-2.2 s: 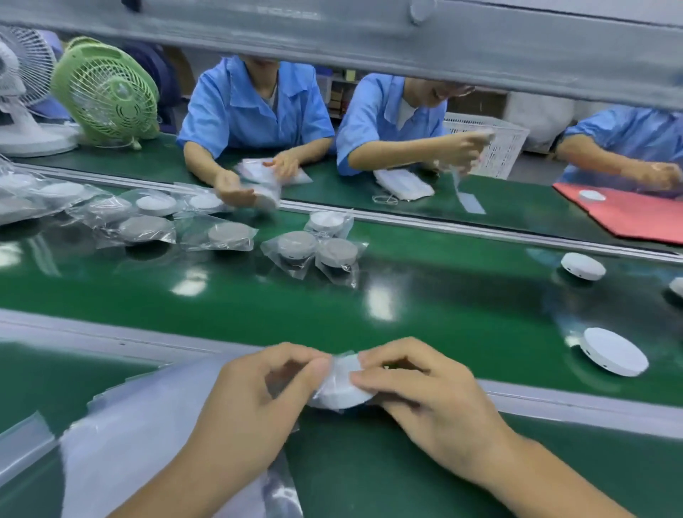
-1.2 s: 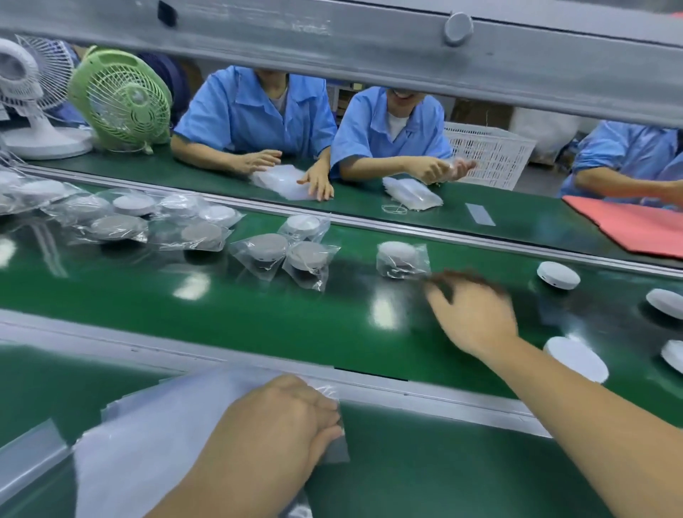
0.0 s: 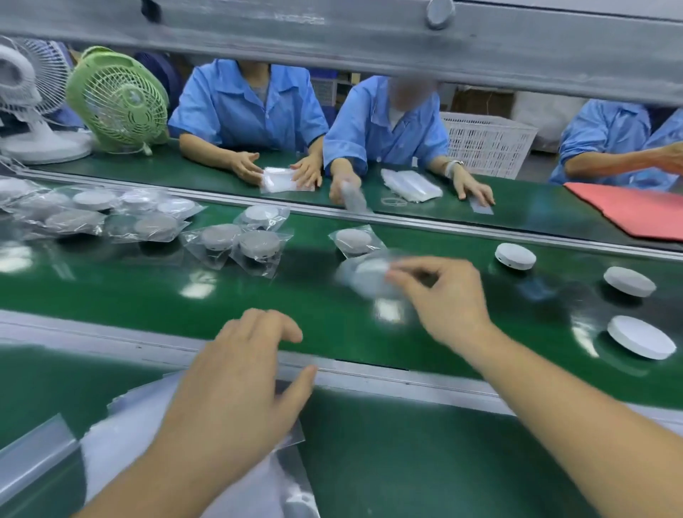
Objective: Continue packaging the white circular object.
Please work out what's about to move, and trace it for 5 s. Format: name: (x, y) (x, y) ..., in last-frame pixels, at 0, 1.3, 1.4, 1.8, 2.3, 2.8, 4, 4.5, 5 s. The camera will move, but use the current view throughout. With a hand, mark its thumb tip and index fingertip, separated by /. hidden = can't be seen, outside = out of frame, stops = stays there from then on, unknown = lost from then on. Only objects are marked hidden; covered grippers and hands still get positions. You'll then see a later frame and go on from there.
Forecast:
white round disc: (374, 278) (350, 255) stops
white round disc: (641, 336) (328, 432) (318, 425) (416, 288) (203, 238) stops
white round disc: (515, 255) (515, 255) (515, 255) (515, 255) (515, 255) (515, 255) (390, 402) (385, 326) (403, 252)
clear plastic bag: (371, 276) (347, 259) stops
clear plastic bag: hidden (341, 386) (329, 373) (408, 292) (195, 241) stops
clear plastic bag: hidden hidden hidden hidden (320, 426) (369, 426) (394, 412) (389, 328) (308, 242)
left hand: (322, 377)/(309, 342) (374, 366)/(363, 323) (333, 322)/(338, 306) (291, 474)/(272, 375) (330, 434)/(325, 432) (375, 447)/(376, 435) (368, 374)/(375, 376) (364, 380)/(366, 332) (370, 415)/(367, 420)
right hand: (389, 275)/(385, 271) (364, 381)/(354, 332) (326, 375)/(325, 333) (438, 280)/(422, 273) (563, 323)/(585, 318) (486, 296)/(487, 283) (410, 403)/(403, 388) (390, 308)/(390, 302) (488, 305)/(500, 292)

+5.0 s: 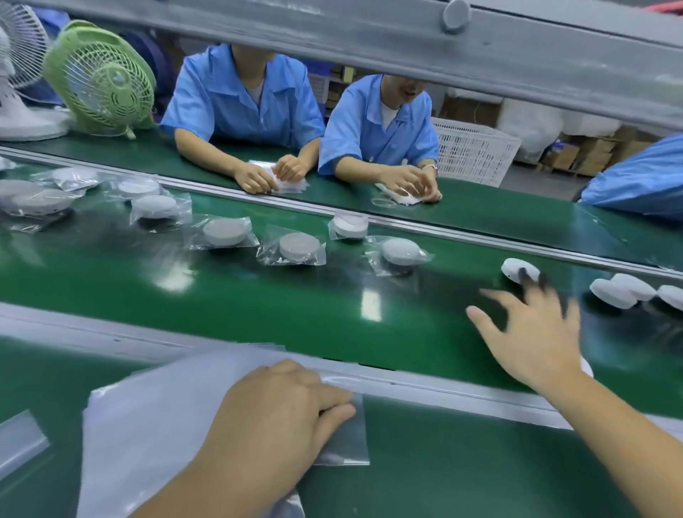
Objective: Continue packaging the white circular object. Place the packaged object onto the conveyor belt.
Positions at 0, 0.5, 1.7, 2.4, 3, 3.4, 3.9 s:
white round disc: (585, 368) (510, 369) (428, 255) (390, 265) stops
white round disc: hidden outside outside (626, 364) (390, 433) (451, 255) (341, 251)
white round disc: (521, 270) (521, 270) (521, 270) (521, 270) (521, 270) (521, 270) (379, 244)
clear plastic bag: (339, 422) (354, 430) (424, 254) (388, 270) stops
clear plastic bag: hidden hidden (327, 405) (342, 415) (390, 429) (443, 254) (335, 251)
clear plastic bag: hidden hidden hidden hidden hidden (329, 407) (325, 380)
left hand: (355, 413)/(351, 418) (359, 402)/(355, 407) (364, 405)/(345, 392) (353, 433)/(344, 443) (402, 430)/(386, 371) (333, 402)/(328, 402) (346, 435)/(346, 431)
right hand: (472, 308)/(483, 296) (474, 352)/(473, 344) (426, 266)/(416, 256) (612, 371)/(626, 357) (391, 419)/(381, 401) (450, 280)/(431, 277) (380, 261)/(386, 267)

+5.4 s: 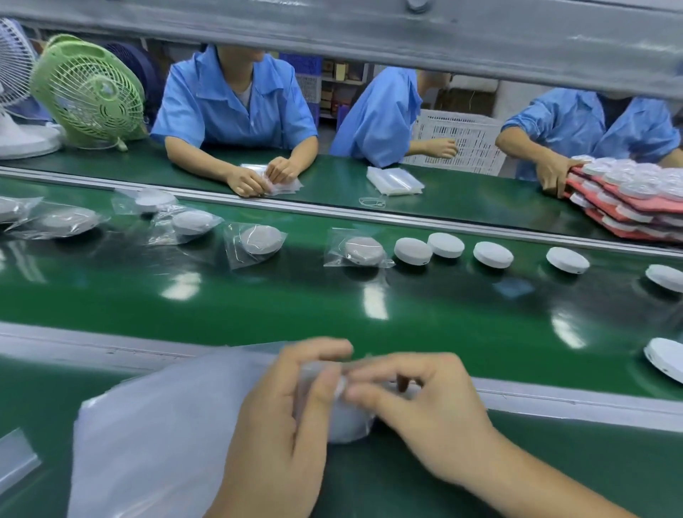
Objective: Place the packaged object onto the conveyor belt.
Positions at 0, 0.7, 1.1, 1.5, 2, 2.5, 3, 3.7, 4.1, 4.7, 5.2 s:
white round disc: (341, 408) (385, 265) stops
white round disc: (667, 358) (667, 358) (572, 343) (370, 416) (419, 267) (312, 256) stops
white round disc: hidden hidden hidden hidden hidden outside (616, 334) (379, 383) (492, 406) (421, 452) (409, 268)
clear plastic bag: (336, 404) (389, 271) stops
clear plastic bag: hidden (314, 393) (312, 384) (348, 417) (414, 267) (308, 260) stops
clear plastic bag: hidden hidden hidden hidden (295, 388) (295, 387) (469, 488) hidden (367, 457) hidden (405, 267)
left hand: (331, 364)/(344, 340) (342, 425)/(346, 420) (336, 412)/(339, 416) (385, 438)/(378, 366) (312, 417)/(316, 405) (324, 404)/(323, 413) (365, 431)/(367, 418) (371, 414)/(359, 336) (380, 436)/(381, 428) (411, 490)/(399, 394) (342, 377)/(330, 325)
right hand: (341, 402)/(340, 374) (538, 316)/(568, 315) (566, 353)/(547, 325) (380, 411)/(389, 380) (429, 275)/(416, 266) (575, 325)/(606, 327) (638, 343)/(620, 315) (427, 371)/(419, 339) (485, 361)/(455, 353) (420, 423)/(421, 410) (412, 278)/(398, 271)

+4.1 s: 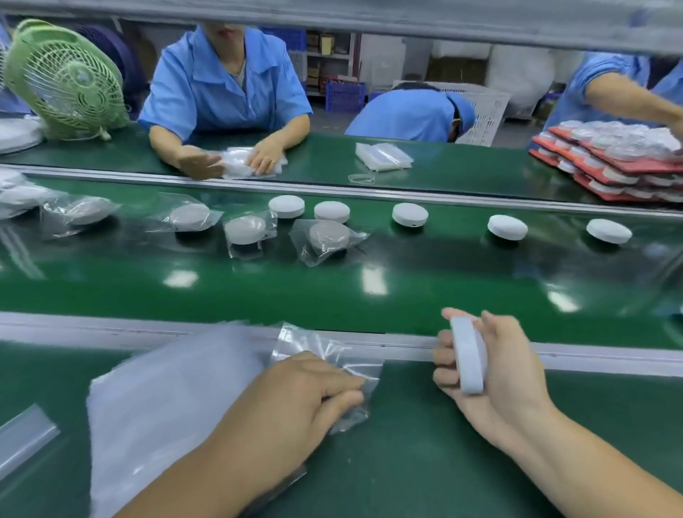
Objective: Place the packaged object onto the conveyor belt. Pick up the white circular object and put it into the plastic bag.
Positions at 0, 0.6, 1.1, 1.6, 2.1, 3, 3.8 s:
white round disc: (467, 355) (373, 366) (392, 230) (123, 245) stops
white round disc: (668, 313) (668, 313) (668, 313) (668, 313) (582, 313) (439, 403) (359, 337)
clear plastic bag: (329, 374) (351, 386) (385, 225) (116, 253) stops
clear plastic bag: hidden hidden hidden (430, 320) (519, 392) (346, 432) (342, 334)
left hand: (370, 392)/(371, 386) (395, 431)/(384, 351) (332, 341)/(321, 296) (448, 328)/(432, 336) (519, 391)/(502, 402) (376, 433)/(379, 421) (325, 349)/(310, 328)
right hand: (469, 321)/(441, 315) (401, 372)/(404, 363) (400, 249)/(387, 244) (556, 310)/(553, 299) (600, 325)/(577, 307) (469, 396)/(443, 377) (353, 334)/(346, 323)

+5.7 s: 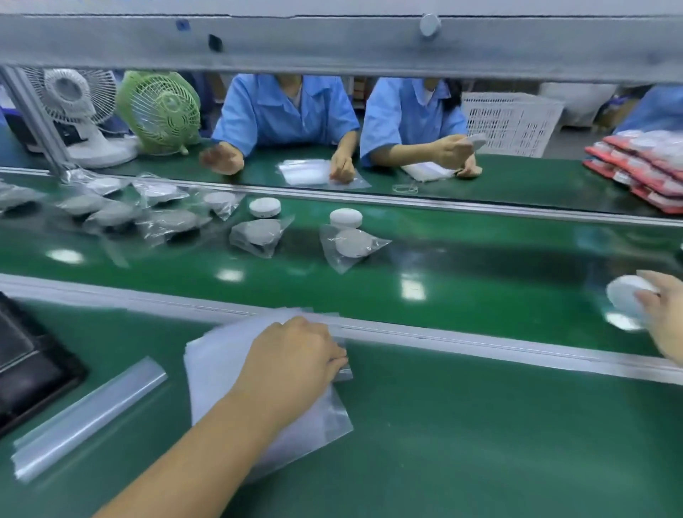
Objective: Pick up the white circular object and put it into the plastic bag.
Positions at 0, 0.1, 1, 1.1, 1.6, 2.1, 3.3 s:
white round disc: hidden (540, 299) (416, 370) (420, 364) (418, 355) (391, 258) (354, 223)
clear plastic bag: (333, 350) (335, 350) (372, 359) (375, 361) (421, 364) (391, 246) (360, 225)
left hand: (346, 348)/(340, 351) (342, 351)/(337, 355) (360, 366)/(368, 368) (364, 368)/(374, 368) (400, 385)/(404, 355) (336, 335)/(340, 311) (384, 373)/(390, 373)

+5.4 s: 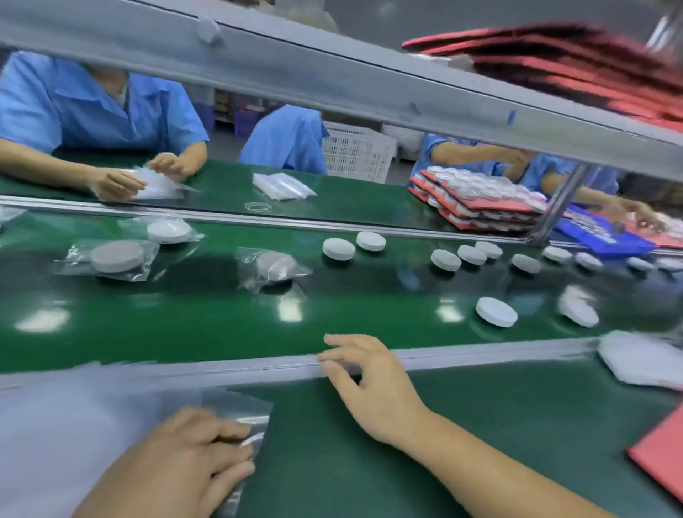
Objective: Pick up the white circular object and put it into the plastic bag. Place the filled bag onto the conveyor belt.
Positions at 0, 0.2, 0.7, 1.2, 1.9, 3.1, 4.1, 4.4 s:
white round disc: (496, 312) (496, 312) (462, 309) (366, 328) (204, 453) (167, 263) stops
clear plastic bag: (235, 433) (287, 416) (310, 399) (236, 428) (209, 441) (163, 270) stops
clear plastic bag: hidden hidden hidden hidden hidden (171, 424) (171, 467) (262, 419)
left hand: (253, 445)/(244, 479) (302, 403)/(296, 430) (327, 386)/(329, 390) (236, 394)/(246, 388) (196, 380)/(174, 339) (135, 424)/(111, 360) (173, 468)/(183, 426) (277, 418)/(273, 415)
right hand: (328, 359)/(318, 355) (402, 339)/(397, 330) (488, 320)/(465, 306) (377, 343)/(359, 317) (214, 418)/(212, 398) (246, 414)/(243, 370) (220, 400)/(209, 395) (392, 323)/(399, 299)

